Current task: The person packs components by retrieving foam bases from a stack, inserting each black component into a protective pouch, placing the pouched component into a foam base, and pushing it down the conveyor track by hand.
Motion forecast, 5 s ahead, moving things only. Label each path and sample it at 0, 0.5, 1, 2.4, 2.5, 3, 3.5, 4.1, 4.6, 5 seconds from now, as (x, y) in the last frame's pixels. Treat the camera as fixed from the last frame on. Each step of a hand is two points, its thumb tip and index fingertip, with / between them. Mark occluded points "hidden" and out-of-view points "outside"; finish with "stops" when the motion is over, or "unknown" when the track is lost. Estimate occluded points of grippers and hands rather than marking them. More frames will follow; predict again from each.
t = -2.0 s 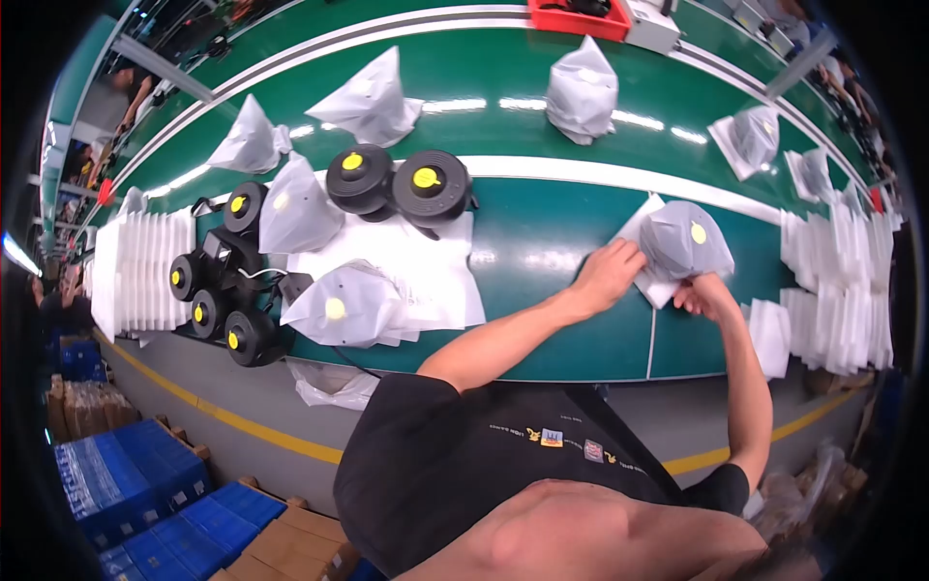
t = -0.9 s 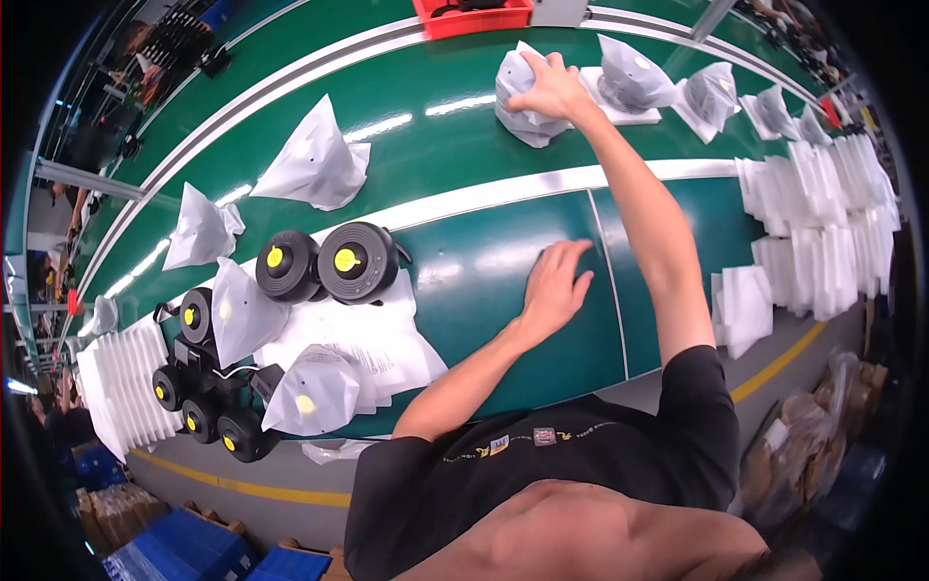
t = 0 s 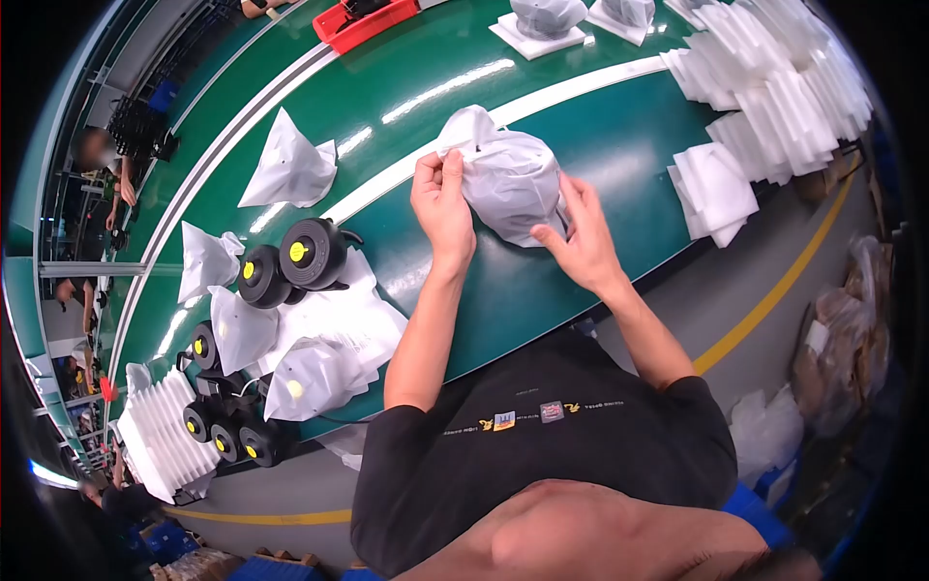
black component in white pouch: (508, 177) (531, 194) (517, 210) (565, 261) (596, 280) (668, 238) (598, 162) (606, 149) (539, 28) (558, 16)
black component in white pouch: (290, 166) (290, 166) (290, 166) (290, 166) (290, 166) (290, 166) (290, 166) (290, 166) (290, 166) (420, 86)
white foam base: (716, 186) (716, 186) (716, 186) (716, 186) (721, 189) (589, 184) (575, 206) (571, 174) (524, 56) (553, 37)
left hand: (454, 154)/(456, 152) (532, 192)/(531, 182) (530, 239)/(525, 218) (665, 145)/(686, 145) (685, 169)/(706, 169) (575, 195)/(586, 190) (575, 215)/(574, 206) (536, 207)/(540, 194) (539, 212)/(538, 200) (536, 213)/(531, 195)
right hand: (532, 230)/(561, 170) (545, 206)/(550, 203) (539, 219)/(535, 211) (651, 262)/(646, 245) (677, 276)/(664, 257) (696, 241)/(678, 224) (620, 182)/(607, 186) (595, 177)/(593, 198) (482, 74)/(508, 82) (408, 94)/(404, 50)

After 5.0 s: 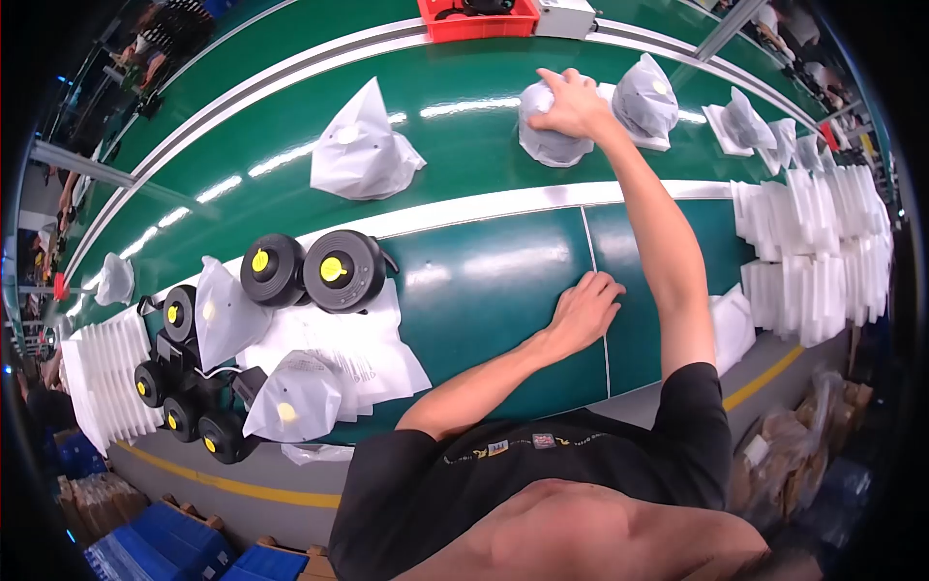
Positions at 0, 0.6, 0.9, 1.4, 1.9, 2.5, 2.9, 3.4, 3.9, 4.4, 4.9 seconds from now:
black component in white pouch: (555, 123) (622, 271) (605, 288) (612, 317) (595, 325) (613, 322) (618, 323) (642, 393) (684, 342) (627, 255) (629, 269)
white foam base: (730, 325) (730, 325) (730, 325) (730, 325) (730, 325) (730, 325) (730, 325) (724, 331) (611, 282) (596, 295) (603, 285)
left hand: (615, 306)/(619, 289) (595, 242)/(598, 235) (590, 256)/(595, 252) (612, 324)/(607, 313) (600, 317)/(601, 302) (624, 300)/(607, 308) (637, 311)/(625, 314) (715, 325)/(728, 324) (596, 310)/(605, 301) (590, 319)/(596, 311) (585, 322)/(590, 317)
right hand: (535, 123)/(546, 72) (655, 286)/(637, 256) (593, 334)/(623, 282) (631, 314)/(624, 305) (609, 294)/(607, 285) (612, 355)/(629, 325) (626, 353)/(636, 334) (673, 411)/(671, 393) (684, 367)/(674, 356) (637, 292)/(637, 292) (639, 300)/(637, 309)

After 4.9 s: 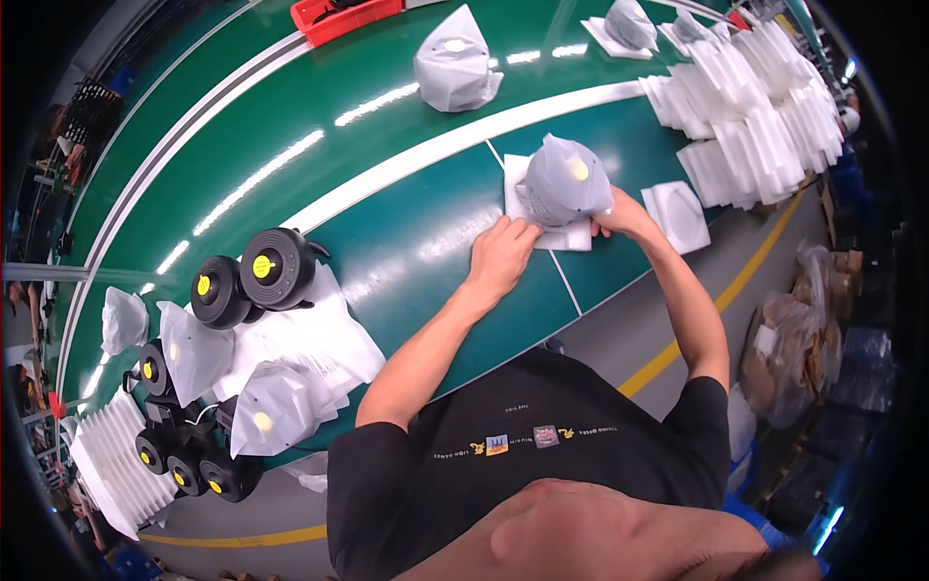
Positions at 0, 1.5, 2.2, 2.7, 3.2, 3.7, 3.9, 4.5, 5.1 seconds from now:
black component in white pouch: (565, 182) (402, 47) stops
black component in white pouch: (456, 65) (480, 52) (527, 208) (560, 222) (574, 234) (572, 237) (564, 230) (578, 213) (629, 218)
white foam base: (546, 208) (485, 49) stops
left hand: (533, 242)/(536, 235) (534, 229)/(536, 214) (480, 191)/(482, 172) (530, 231)/(538, 223) (550, 237)/(547, 227) (521, 227)/(530, 224) (521, 218)/(528, 213) (558, 249)/(554, 210) (572, 209)/(571, 164)
right hand: (585, 207)/(586, 217) (493, 39)/(501, 24) (554, 231)/(552, 193) (555, 224)/(552, 220) (558, 183)/(553, 169) (549, 190)/(545, 190) (556, 217)/(553, 210) (563, 217)/(558, 198) (570, 254)/(577, 223)

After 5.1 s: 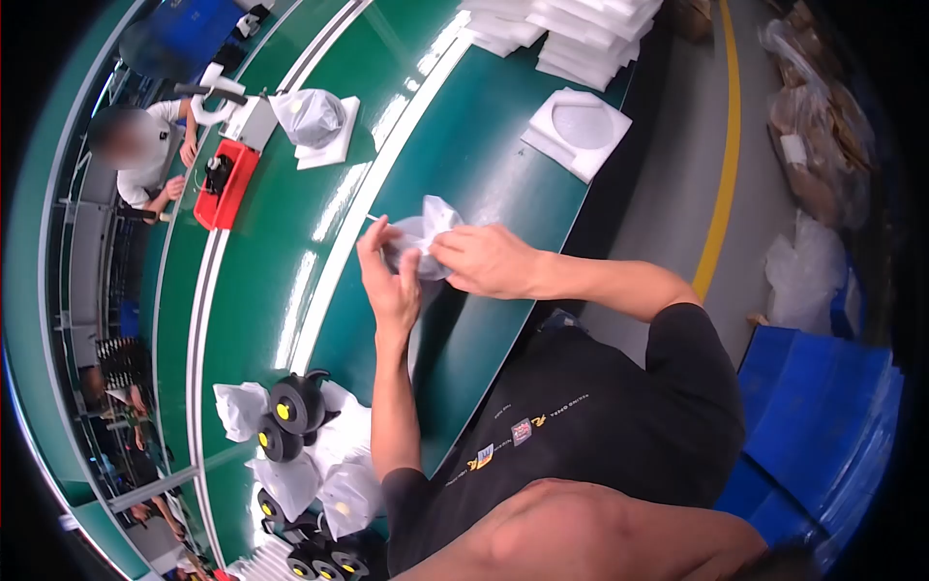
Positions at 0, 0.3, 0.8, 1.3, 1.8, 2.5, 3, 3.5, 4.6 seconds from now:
black component in white pouch: (424, 240) (538, 222) (594, 168) (402, 208) (376, 232) (253, 192) (234, 177) stops
black component in white pouch: (241, 408) (241, 408) (241, 408) (241, 408) (241, 408) (241, 408) (241, 408) (241, 408) (365, 264)
white foam base: (576, 132) (576, 132) (515, 139) (443, 232) (422, 241) (278, 212) (259, 194) stops
white foam base: hidden hidden hidden hidden hidden hidden outside outside (355, 329)
left hand: (416, 247)/(382, 218) (467, 162)/(464, 144) (512, 176)/(519, 162) (457, 256)/(459, 234) (458, 257)/(455, 243) (440, 249)/(424, 239) (445, 243)/(430, 233) (429, 250)/(397, 233) (326, 345)/(273, 314)
right hand: (452, 276)/(434, 250) (575, 235)/(560, 224) (620, 193)/(605, 183) (484, 188)/(481, 192) (469, 208)/(495, 207) (303, 192)/(320, 202) (401, 4)/outside outside (357, 281)/(352, 278)

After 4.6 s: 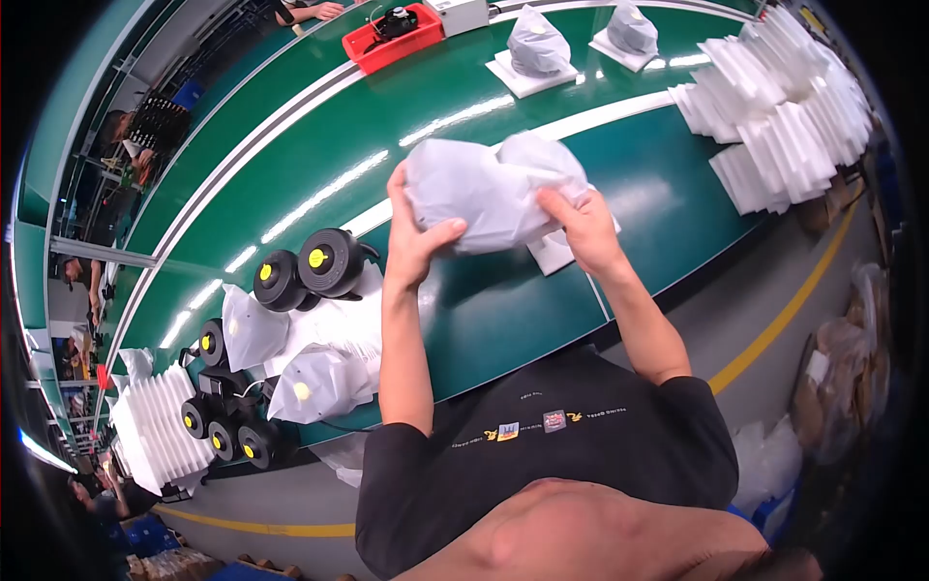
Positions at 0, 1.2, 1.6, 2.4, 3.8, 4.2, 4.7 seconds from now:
black component in white pouch: (486, 192) (491, 242) (492, 245) (515, 240) (546, 177) (511, 150) (459, 75)
white foam base: (563, 243) (563, 243) (563, 243) (563, 243) (532, 235) (482, 197) (454, 103)
left hand: (462, 224)/(413, 161) (433, 240)/(466, 216) (439, 270)/(457, 229) (455, 223)/(494, 214) (549, 247)/(558, 237) (525, 253)/(528, 237) (343, 417)/(291, 359)
right hand: (541, 195)/(526, 190) (531, 258)/(535, 257) (541, 246)/(553, 231) (546, 277)/(550, 240) (589, 203)/(584, 220) (551, 166)/(561, 192) (469, 121)/(472, 127)

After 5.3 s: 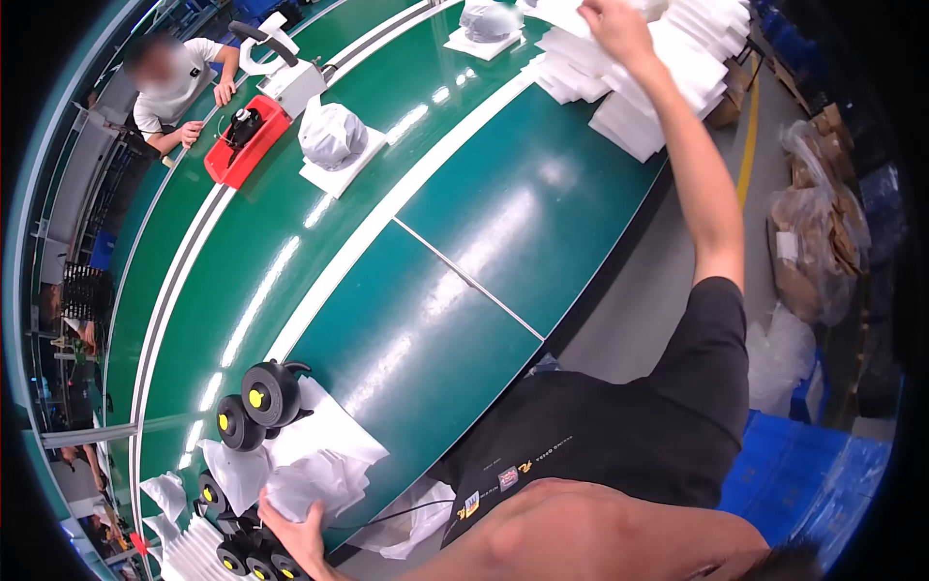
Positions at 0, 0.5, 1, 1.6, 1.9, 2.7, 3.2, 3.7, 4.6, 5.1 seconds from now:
black component in white pouch: (309, 488) (250, 479) (333, 314) (357, 335) (360, 335) (362, 330) (365, 330) (365, 328) (475, 210) (445, 210)
white foam base: (578, 15) (501, 7) (421, 301) (411, 299) (411, 299) (411, 299) (411, 299) (411, 299) (433, 291) (423, 302)
left hand: (315, 507)/(264, 488) (270, 517)/(255, 467) (308, 361)/(312, 320) (333, 377)/(338, 329) (328, 375)/(338, 325) (342, 372)/(349, 329) (363, 375)/(345, 329) (325, 355)/(352, 322) (447, 303)/(455, 287) (447, 306)/(454, 289)
right hand: (579, 9)/(586, 4) (499, 9)/(507, 11) (388, 287)/(385, 273) (371, 320)/(350, 301) (394, 330)/(361, 342) (390, 319)/(402, 308) (386, 326)/(386, 314) (428, 329)/(384, 331) (504, 249)/(500, 249) (470, 238)/(472, 246)

